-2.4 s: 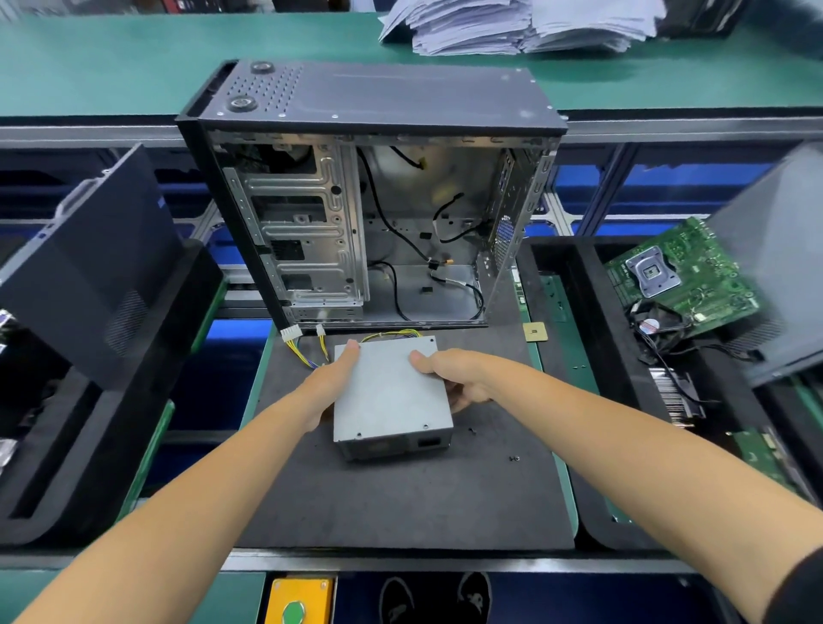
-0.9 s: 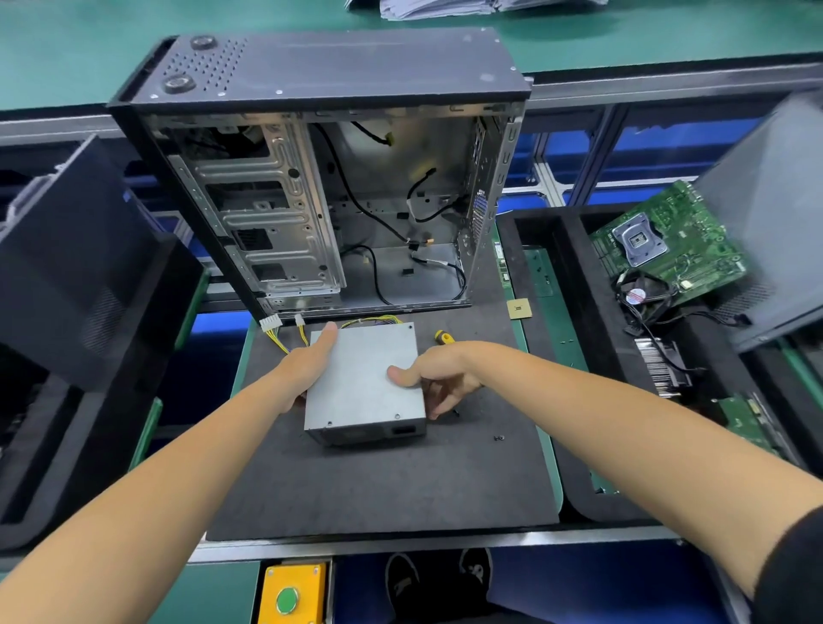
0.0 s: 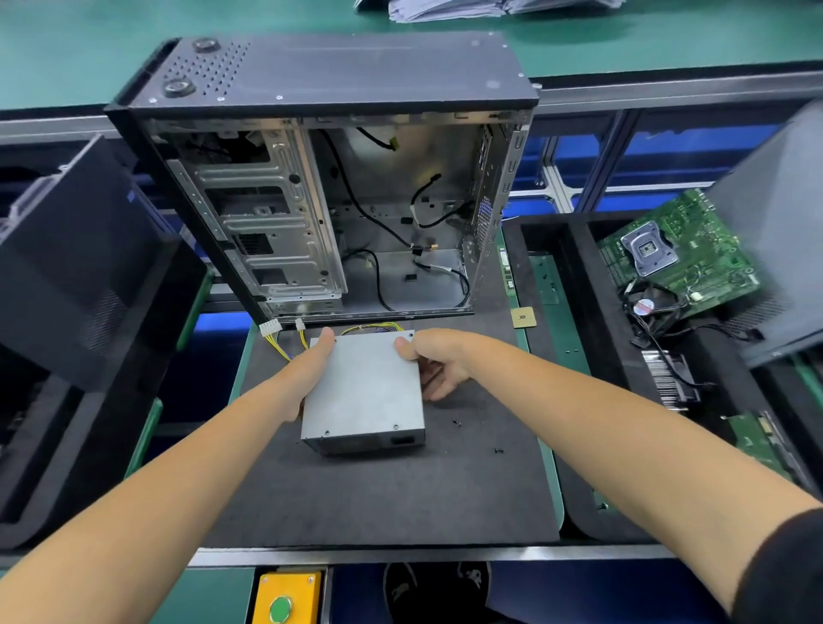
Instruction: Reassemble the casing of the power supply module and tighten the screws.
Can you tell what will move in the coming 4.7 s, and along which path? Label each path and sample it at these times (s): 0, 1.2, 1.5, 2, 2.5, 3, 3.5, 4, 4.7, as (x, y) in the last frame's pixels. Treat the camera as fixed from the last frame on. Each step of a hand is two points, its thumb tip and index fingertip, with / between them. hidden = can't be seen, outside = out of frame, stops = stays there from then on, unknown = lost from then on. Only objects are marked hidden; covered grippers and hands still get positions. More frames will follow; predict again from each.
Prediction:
gray metal power supply unit: (365, 390) (358, 360) (352, 363) (346, 361) (343, 367) (344, 366) (340, 369) (333, 367) (331, 364)
left hand: (333, 324)/(352, 356) (381, 359)/(355, 290) (372, 331)/(349, 293) (335, 310)/(333, 310) (354, 343)/(324, 334) (347, 381)/(329, 319) (322, 392)/(305, 330) (311, 403)/(290, 332) (282, 337)/(297, 320)
right hand: (395, 346)/(407, 365) (392, 275)/(401, 290) (362, 302)/(360, 308) (361, 301)/(365, 308) (377, 368)/(354, 317) (373, 368)/(349, 316) (341, 380)/(328, 319) (322, 395)/(310, 330) (362, 385)/(338, 306)

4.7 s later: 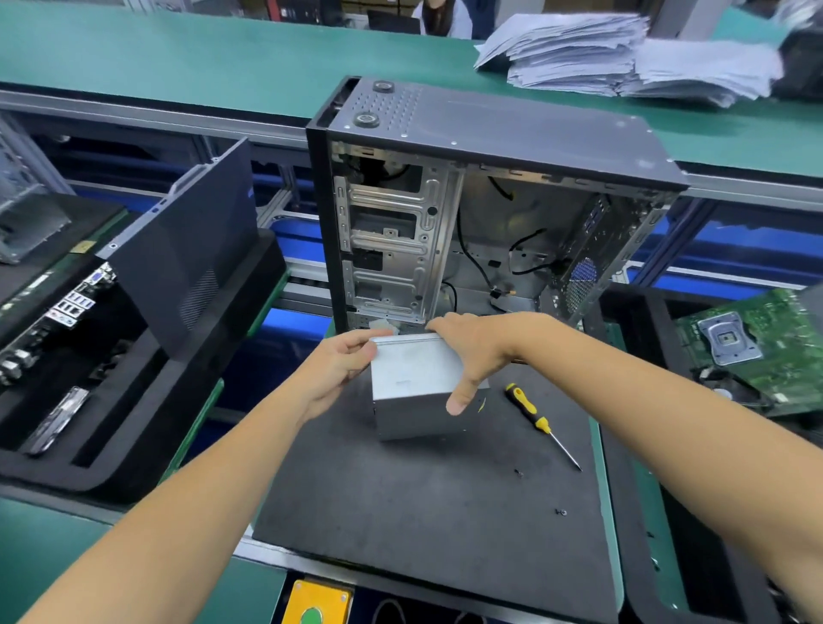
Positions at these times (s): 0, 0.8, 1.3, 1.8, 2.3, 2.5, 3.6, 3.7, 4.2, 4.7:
gray metal power supply unit: (419, 385) (430, 390) (424, 391) (421, 386) (415, 379) (415, 378) (418, 413) (413, 407) (393, 384) (390, 388)
left hand: (378, 349)/(394, 336) (419, 403)/(404, 335) (407, 419)/(396, 341) (374, 331)/(399, 331) (357, 320)/(391, 316) (356, 322)/(391, 318) (408, 357)/(404, 372) (395, 353)/(397, 370) (354, 352)/(361, 369) (355, 354)/(337, 385)
right hand: (452, 413)/(431, 331) (459, 401)/(457, 347) (444, 406)/(449, 348) (436, 407)/(447, 345) (428, 395)/(447, 340) (428, 394)/(446, 339) (435, 375)/(450, 354) (437, 373)/(461, 362) (444, 367)/(472, 353) (420, 376)/(444, 395)

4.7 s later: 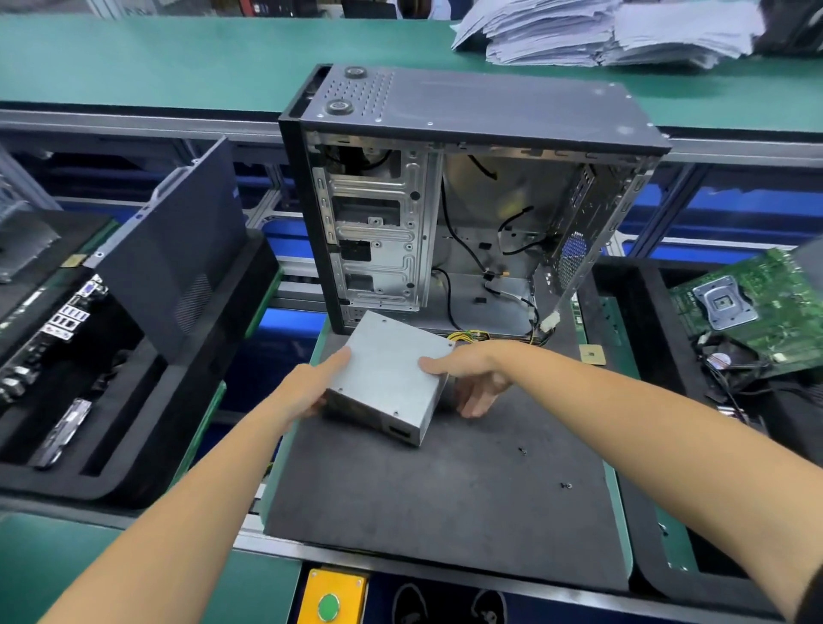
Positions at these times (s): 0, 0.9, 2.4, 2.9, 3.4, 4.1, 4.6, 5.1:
gray metal power supply unit: (388, 376) (430, 373) (431, 373) (431, 372) (430, 369) stops
left hand: (350, 345)/(337, 377) (401, 441)/(369, 344) (389, 321)/(388, 358) (388, 321)/(394, 364) (382, 353)/(394, 377) (394, 321)/(368, 352) (389, 315)/(369, 345) (393, 311)/(374, 345)
right hand: (417, 361)/(443, 379) (494, 426)/(472, 360) (450, 320)/(461, 354) (456, 322)/(462, 362) (455, 320)/(468, 358) (457, 317)/(470, 343) stops

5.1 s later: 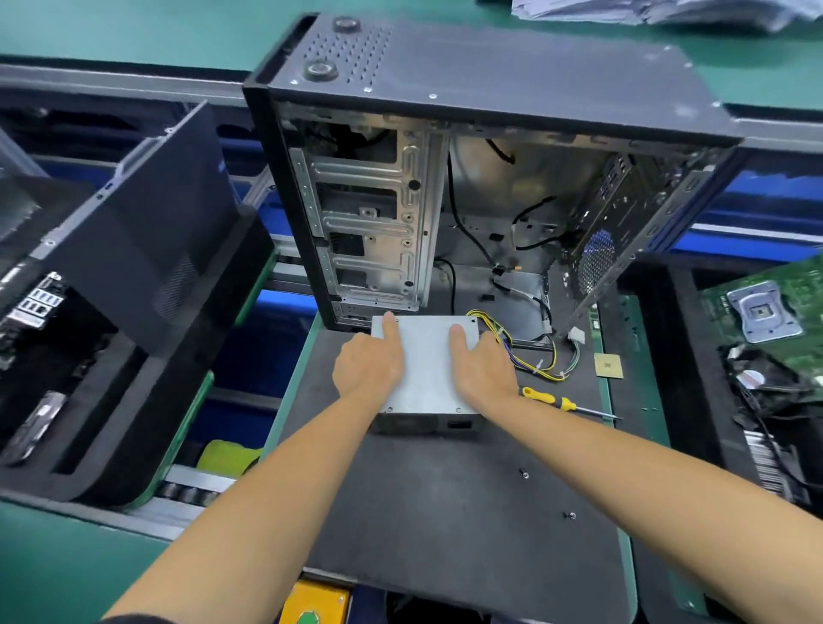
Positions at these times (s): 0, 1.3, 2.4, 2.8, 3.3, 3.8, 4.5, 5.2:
gray metal power supply unit: (426, 371) (397, 367) (384, 371) (383, 363) (382, 366) (396, 366) (396, 366) (390, 363)
left hand: (388, 312)/(367, 344) (406, 400)/(404, 312) (313, 325)/(349, 312) (314, 321)/(349, 308) (326, 314)/(347, 323) (407, 335)/(374, 316) (403, 333)/(369, 338) (401, 329)/(379, 334)
right hand: (458, 323)/(477, 342) (408, 393)/(398, 318) (354, 386)/(361, 325) (387, 396)/(396, 322) (389, 389)/(400, 321) (435, 394)/(441, 322) (409, 391)/(419, 326) (406, 374)/(417, 326)

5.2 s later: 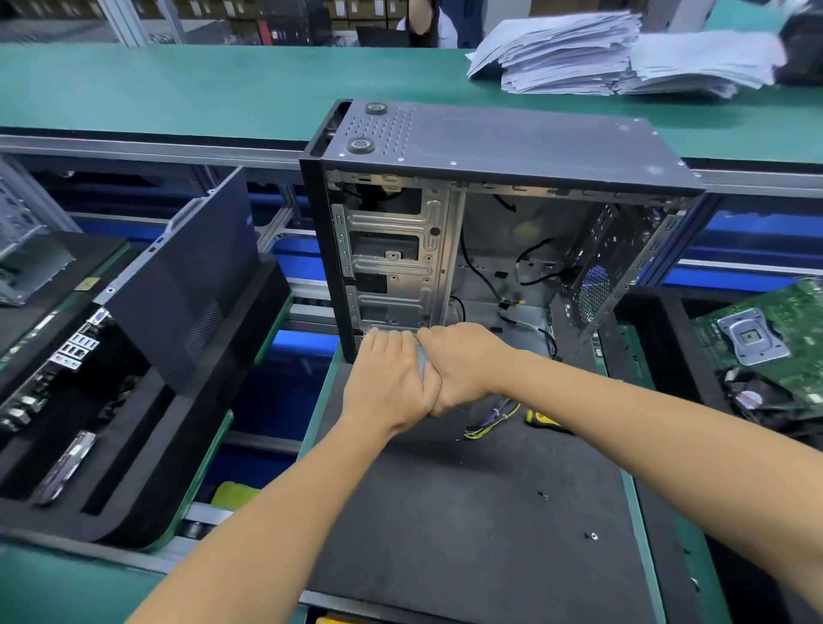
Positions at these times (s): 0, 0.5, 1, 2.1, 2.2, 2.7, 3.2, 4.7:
gray metal power supply unit: (414, 390) (425, 391) (432, 416) (388, 429) (391, 426) (390, 434) (450, 423) (453, 423)
left hand: (424, 357)/(403, 364) (425, 340)/(403, 356) (411, 328)/(399, 345) (359, 364)/(370, 384) (356, 359)/(359, 383) (358, 357)/(329, 384) (414, 371)/(390, 407) (418, 489)/(409, 448)
right hand: (429, 400)/(437, 356) (433, 395)/(435, 349) (414, 383)/(413, 368) (458, 431)/(399, 369) (453, 435)/(415, 379) (451, 441)/(449, 452) (473, 403)/(476, 413) (508, 492)/(493, 438)

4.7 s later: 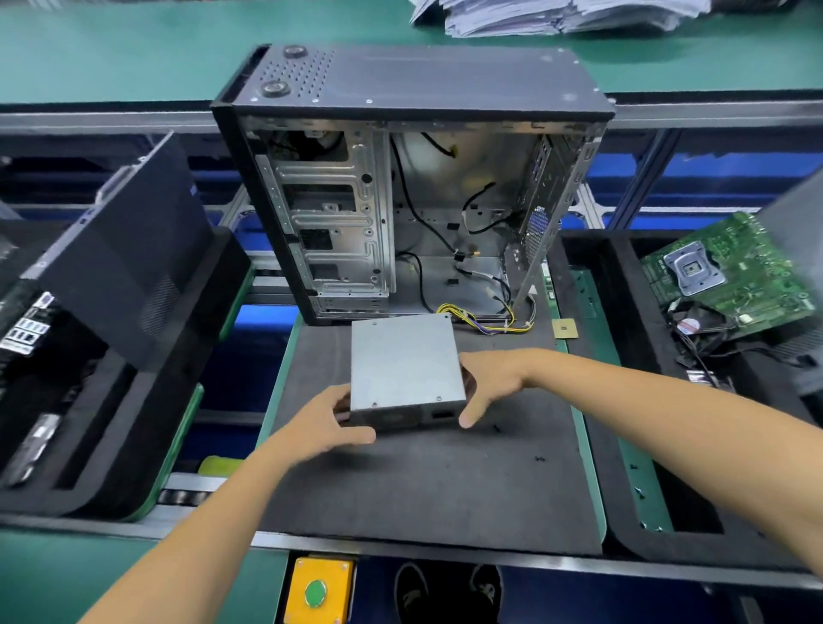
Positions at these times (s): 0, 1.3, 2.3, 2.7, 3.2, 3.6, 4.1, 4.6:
yellow and black screwdriver: (524, 358) (524, 358) (524, 358) (524, 358) (524, 358) (524, 358) (506, 339) (375, 238)
small dark screw: (496, 426) (493, 427) (459, 313) hidden hidden hidden hidden hidden
left hand: (374, 431)/(368, 397) (379, 324)/(385, 332) (458, 322)/(456, 306) (425, 305)/(427, 307) (420, 318)/(418, 324) (414, 316)/(419, 319) (396, 319)/(400, 308) (367, 310)/(371, 302)
right hand: (459, 425)/(448, 380) (493, 417)/(501, 403) (452, 314)/(455, 319) (454, 304)/(460, 316) (438, 313)/(445, 307) (475, 316)/(481, 324) (488, 324)/(495, 325) (373, 214)/(384, 207)

